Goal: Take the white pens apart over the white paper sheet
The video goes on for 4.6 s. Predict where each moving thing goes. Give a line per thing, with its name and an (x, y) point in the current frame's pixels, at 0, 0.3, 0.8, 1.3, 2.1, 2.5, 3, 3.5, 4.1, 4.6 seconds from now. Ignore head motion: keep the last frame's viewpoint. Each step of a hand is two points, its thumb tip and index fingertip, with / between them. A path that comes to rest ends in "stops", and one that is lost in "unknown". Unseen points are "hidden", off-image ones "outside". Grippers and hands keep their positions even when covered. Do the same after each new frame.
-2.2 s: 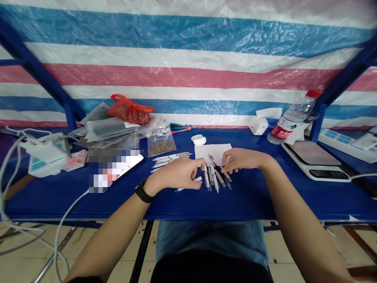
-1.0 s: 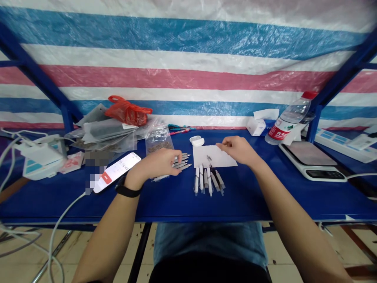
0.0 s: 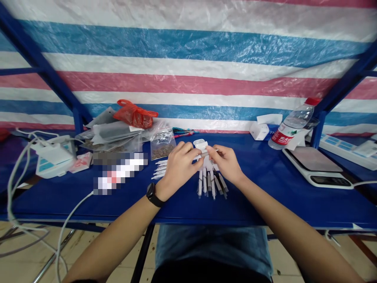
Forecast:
white pen (barrel): (198, 157) (203, 158) (205, 159) (204, 159) (205, 159) (205, 159) (204, 163) (205, 162) (203, 158) (197, 156)
grey pen grip section: hidden hidden (216, 146) (215, 145) (216, 146) (217, 144) (227, 138) (237, 135) (229, 143) (223, 155)
black ink refill: hidden hidden hidden hidden hidden hidden (215, 152) (218, 151) (215, 148) (210, 146)
left hand: (199, 156)/(198, 158) (207, 158)/(205, 162) (212, 156)/(210, 165) (211, 156)/(212, 165) (212, 155)/(208, 161) (212, 155)/(211, 160) (213, 159)/(215, 162) (213, 159)/(215, 164) (209, 156)/(210, 160) (201, 154)/(204, 154)
right hand: (206, 145)/(211, 160) (210, 142)/(215, 155) (212, 145)/(209, 150) (213, 146)/(212, 136) (212, 148)/(211, 136) (212, 149)/(211, 136) (226, 137)/(227, 131) (234, 130)/(235, 129) (223, 138)/(224, 142) (214, 159)/(221, 162)

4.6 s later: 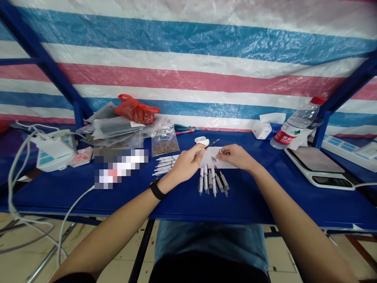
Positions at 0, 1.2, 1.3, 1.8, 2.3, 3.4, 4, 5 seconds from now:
white pen (barrel): (199, 153) (197, 170) (197, 175) stops
grey pen grip section: (224, 153) (227, 160) (228, 162) (230, 177) (227, 176) hidden hidden hidden
grey pen grip section: hidden hidden hidden hidden hidden (224, 143) (229, 140) (235, 137)
black ink refill: (212, 144) (221, 174) (222, 176) (224, 180) hidden hidden hidden hidden
left hand: (203, 151)/(206, 151) (202, 163)/(202, 164) (202, 163)/(202, 163) (197, 160)/(197, 162) (180, 169)/(180, 162) (211, 152)/(212, 154) (184, 148)/(184, 149) (139, 161)/(141, 145)
right hand: (215, 157)/(222, 160) (214, 163)/(226, 167) (214, 165)/(225, 169) (220, 173)/(225, 171) (221, 160)/(223, 164) (218, 136)/(224, 155) (223, 134)/(226, 151) (232, 128)/(232, 144)

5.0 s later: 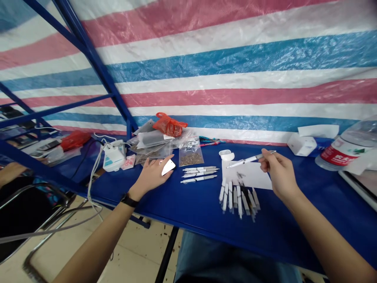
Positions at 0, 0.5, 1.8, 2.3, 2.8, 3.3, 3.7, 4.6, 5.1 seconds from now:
white pen (barrel): (240, 163) (238, 165) (233, 165) (233, 165) (234, 165) (232, 169) (232, 167) (226, 168) (223, 167)
grey pen grip section: (265, 155) (263, 155) (245, 162) (245, 161) (247, 161) (246, 163) (246, 162) (256, 170) (261, 168)
left hand: (169, 170)/(171, 156) (167, 171)/(169, 158) (234, 169)/(236, 168) (234, 169)/(233, 171) (234, 170)/(235, 171) (239, 170)/(230, 179) (236, 170)/(228, 178) (236, 168)/(219, 175) (232, 167)/(216, 173)
right hand: (261, 146)/(262, 162) (257, 148)/(260, 162) (241, 162)/(243, 157) (240, 163)/(243, 158) (243, 163)/(247, 153) (243, 166)/(245, 157) (242, 164)/(244, 155) (250, 160)/(250, 159) (250, 161)/(255, 165)

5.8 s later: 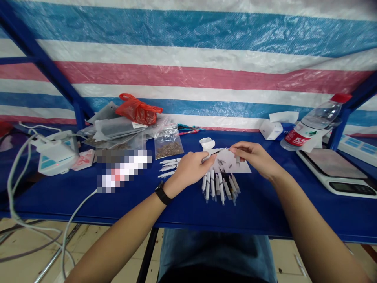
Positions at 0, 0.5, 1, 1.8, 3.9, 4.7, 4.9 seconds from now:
white pen (barrel): (205, 158) (207, 159) (208, 160) (201, 180) stops
grey pen grip section: (237, 158) (250, 164) (230, 153) (240, 176) hidden hidden hidden
black ink refill: (215, 153) (217, 153) (219, 151) (234, 182) hidden hidden hidden
left hand: (216, 157)/(199, 165) (216, 158)/(201, 167) (217, 159)/(206, 167) (205, 166)/(202, 170) (184, 171)/(183, 170) (184, 169)/(183, 169) (187, 167)/(185, 167)
right hand: (228, 150)/(228, 153) (235, 157)/(237, 158) (224, 146)/(225, 149) (224, 173)/(227, 173) (260, 237)/(254, 255) (235, 165)/(234, 166) (227, 156)/(227, 158)

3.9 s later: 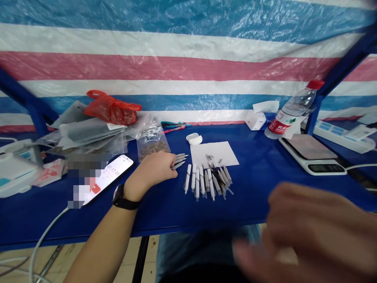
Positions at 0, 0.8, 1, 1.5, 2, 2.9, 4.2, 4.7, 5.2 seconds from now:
white pen (barrel): (176, 160) (175, 160) (175, 161) (177, 161) (187, 150) (197, 154) stops
grey pen grip section: hidden hidden hidden (184, 153) (197, 143) (207, 138) (210, 140) (223, 128) (220, 144)
left hand: (171, 171)/(170, 170) (170, 169)/(169, 169) (174, 167)/(171, 167) (177, 165)/(174, 165) (186, 153)/(188, 153) (201, 147)/(200, 159) (204, 150)/(206, 159) (204, 152)/(209, 157) (204, 152)/(209, 157)
right hand: (247, 236)/(241, 256) (222, 159)/(222, 159) (214, 150)/(214, 152) (214, 151)/(215, 153) (192, 147)/(200, 159) (203, 137)/(208, 145) (207, 138)/(205, 126) (226, 124)/(228, 116) (214, 138)/(213, 138)

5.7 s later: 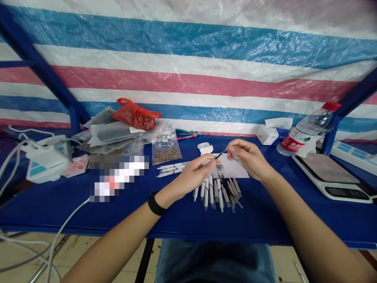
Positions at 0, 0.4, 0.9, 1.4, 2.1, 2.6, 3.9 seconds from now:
white pen (barrel): (209, 162) (205, 160) (205, 160) (205, 162) (196, 164) (196, 168) (192, 187)
grey pen grip section: (234, 155) (233, 160) (232, 162) (221, 158) (245, 164) (235, 177) (237, 188)
black ink refill: (221, 154) (216, 150) (217, 151) (214, 156) (238, 169) (232, 184) (230, 192)
left hand: (216, 160)/(220, 166) (211, 158)/(214, 161) (211, 158)/(215, 160) (212, 161)/(214, 165) (197, 164)/(198, 169) (197, 167)/(196, 173) (198, 171)/(196, 176)
right hand: (228, 147)/(228, 150) (226, 164)/(227, 166) (222, 165)/(226, 168) (218, 149)/(217, 153) (234, 159)/(237, 161) (223, 176)/(230, 177) (223, 185)/(227, 179)

